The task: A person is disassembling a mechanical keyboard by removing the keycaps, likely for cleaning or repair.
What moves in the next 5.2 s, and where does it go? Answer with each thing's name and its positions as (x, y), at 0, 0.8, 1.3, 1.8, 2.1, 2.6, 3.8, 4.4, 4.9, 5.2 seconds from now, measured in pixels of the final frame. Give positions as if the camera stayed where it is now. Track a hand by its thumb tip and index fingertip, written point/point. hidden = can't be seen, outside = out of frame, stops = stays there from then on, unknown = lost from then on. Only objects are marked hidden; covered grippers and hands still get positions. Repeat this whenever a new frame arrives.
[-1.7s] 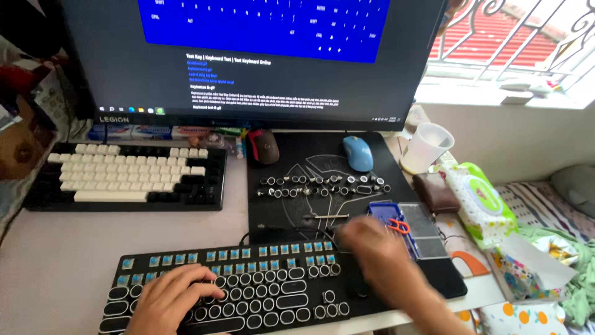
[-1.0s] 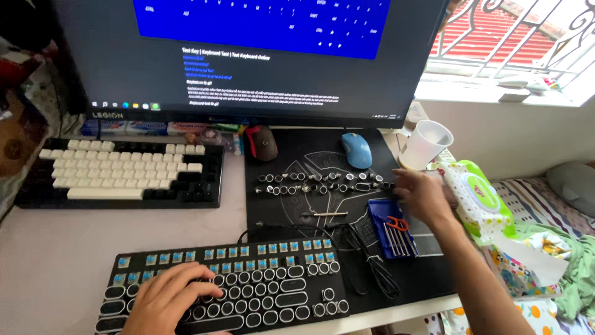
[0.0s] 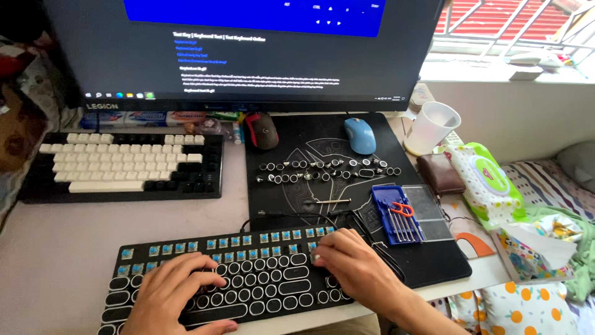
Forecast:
round black keycap: (316, 258) (379, 175) hidden hidden hidden hidden hidden hidden hidden hidden
round black keycap: (328, 256) (328, 256) (328, 256) (326, 257) (327, 253) (399, 172) (392, 179) stops
round black keycap: (339, 255) (339, 255) (339, 255) hidden hidden hidden (401, 174) (400, 173) hidden hidden
left hand: (234, 322)/(225, 284) (237, 320)/(228, 283) (236, 323)/(226, 286) (234, 321)/(225, 285) (234, 321)/(225, 284) (236, 319)/(228, 283) (236, 322)/(227, 285) (236, 320)/(226, 286) (227, 329)/(223, 285) outside/(183, 290)
right hand: (317, 260)/(316, 255) (384, 179)/(379, 175) (383, 194)/(376, 191) (326, 262)/(323, 254) (334, 252)/(331, 248) (395, 182)/(401, 170) (399, 183)/(401, 170) (402, 179)/(399, 171) (349, 244)/(345, 238) (319, 315)/(315, 281)

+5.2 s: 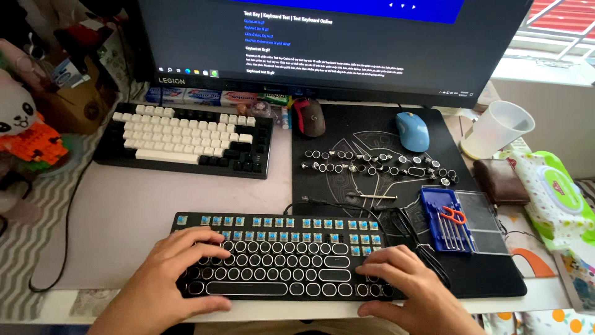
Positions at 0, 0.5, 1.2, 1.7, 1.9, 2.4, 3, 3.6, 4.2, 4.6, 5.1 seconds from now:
small metal screwdriver: (376, 196) (376, 196) (371, 196) (440, 214) (434, 213) (433, 215) hidden hidden hidden hidden hidden
oval black Tab keycap: hidden hidden hidden hidden hidden hidden hidden (173, 254) (169, 248) (163, 241) (280, 198)
round black keycap: hidden hidden hidden hidden hidden hidden hidden (190, 253) (188, 243) (203, 237) (341, 183)
left hand: (230, 302)/(231, 261) (226, 301)/(231, 257) (173, 272)/(189, 250) (170, 250)/(177, 233) (175, 257)/(181, 238) (180, 259)/(176, 240) (168, 255)/(174, 248) (169, 246)/(178, 252) (159, 245)/(172, 243) (150, 239)/(166, 233) (277, 194)/(278, 187)
right hand: (359, 307)/(358, 273) (386, 262)/(386, 246) (381, 197)/(383, 197) (444, 222)/(445, 220) (436, 225)/(437, 222) (433, 223)/(435, 229) (443, 233)/(448, 246) (184, 267)/(184, 244) (194, 258)/(193, 257) (213, 246)/(212, 239) (342, 189)/(341, 179)

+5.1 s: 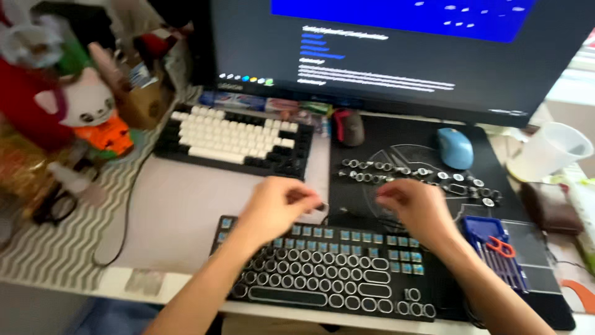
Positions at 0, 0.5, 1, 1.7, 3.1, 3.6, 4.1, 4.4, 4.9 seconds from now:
oval black Tab keycap: (321, 207) (345, 185) stops
round black keycap: (379, 197) (361, 185) stops
left hand: (319, 202)/(319, 196) (344, 183)/(343, 181) (330, 177)/(333, 174) (254, 262)/(254, 249) (253, 248)/(253, 251) (359, 193)/(360, 187) (368, 189)/(368, 186) (367, 184)/(367, 182) (289, 202)/(293, 200)
right hand: (380, 203)/(379, 193) (362, 187)/(362, 184) (381, 178)/(377, 173) (260, 262)/(262, 250) (262, 259)/(265, 254) (388, 199)/(387, 189) (376, 189)/(376, 186) (376, 187)/(373, 183) (397, 213)/(393, 209)

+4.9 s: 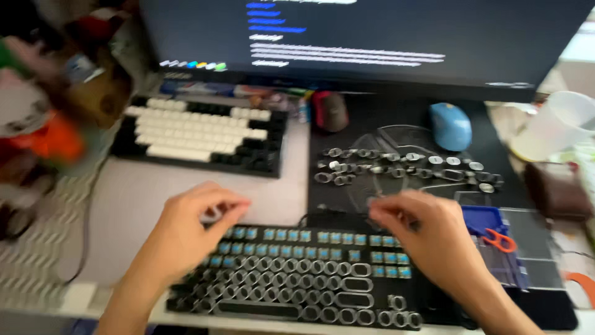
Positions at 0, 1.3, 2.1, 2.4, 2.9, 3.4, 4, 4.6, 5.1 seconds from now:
left hand: (246, 212)/(252, 207) (237, 252)/(237, 251) (357, 180)/(354, 179) (353, 176)/(350, 173) (269, 272)/(265, 270) (268, 283)/(261, 279) (352, 211)/(349, 209) (381, 186)/(378, 182) (305, 214)/(311, 215)
right hand: (374, 217)/(370, 211) (268, 251)/(267, 243) (370, 183)/(369, 180) (370, 182)/(370, 178) (270, 279)/(279, 265) (278, 275)/(284, 276) (388, 194)/(387, 190) (395, 184)/(394, 183) (422, 210)/(415, 206)

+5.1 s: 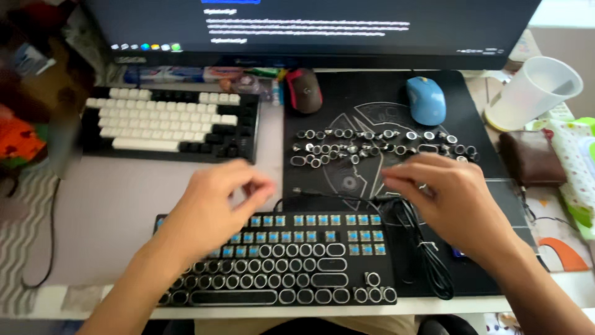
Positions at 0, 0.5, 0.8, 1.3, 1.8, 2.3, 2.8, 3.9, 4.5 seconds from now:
left hand: (270, 193)/(277, 194) (256, 269)/(259, 251) (267, 265)/(261, 261) (283, 234)/(282, 235) (376, 163)/(373, 159) (352, 164)/(351, 163) (295, 272)/(289, 263) (368, 185)/(367, 181) (394, 162)/(391, 158)
right hand: (388, 181)/(381, 177) (278, 271)/(277, 250) (265, 263)/(280, 261) (301, 221)/(298, 222) (387, 162)/(388, 161) (384, 172)/(378, 163) (299, 267)/(297, 251) (397, 168)/(400, 163) (406, 162)/(404, 155)

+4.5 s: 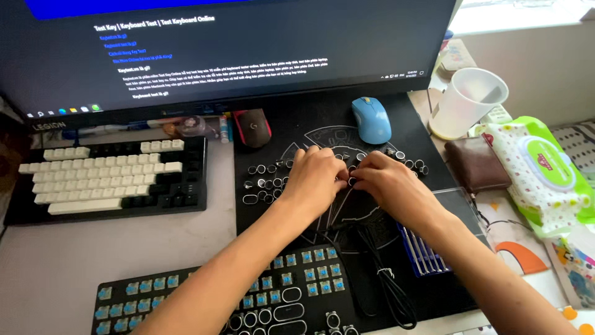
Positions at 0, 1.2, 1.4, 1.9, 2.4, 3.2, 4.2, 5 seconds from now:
left hand: (345, 185)/(343, 181) outside/(249, 330) outside/(248, 326) outside/(213, 328) outside/(122, 326) outside outside outside/(203, 334)
right hand: (354, 185)/(352, 178) (276, 306)/(285, 312) (272, 310)/(286, 317) (383, 195)/(377, 176) (372, 194)/(370, 177) outside outside outside

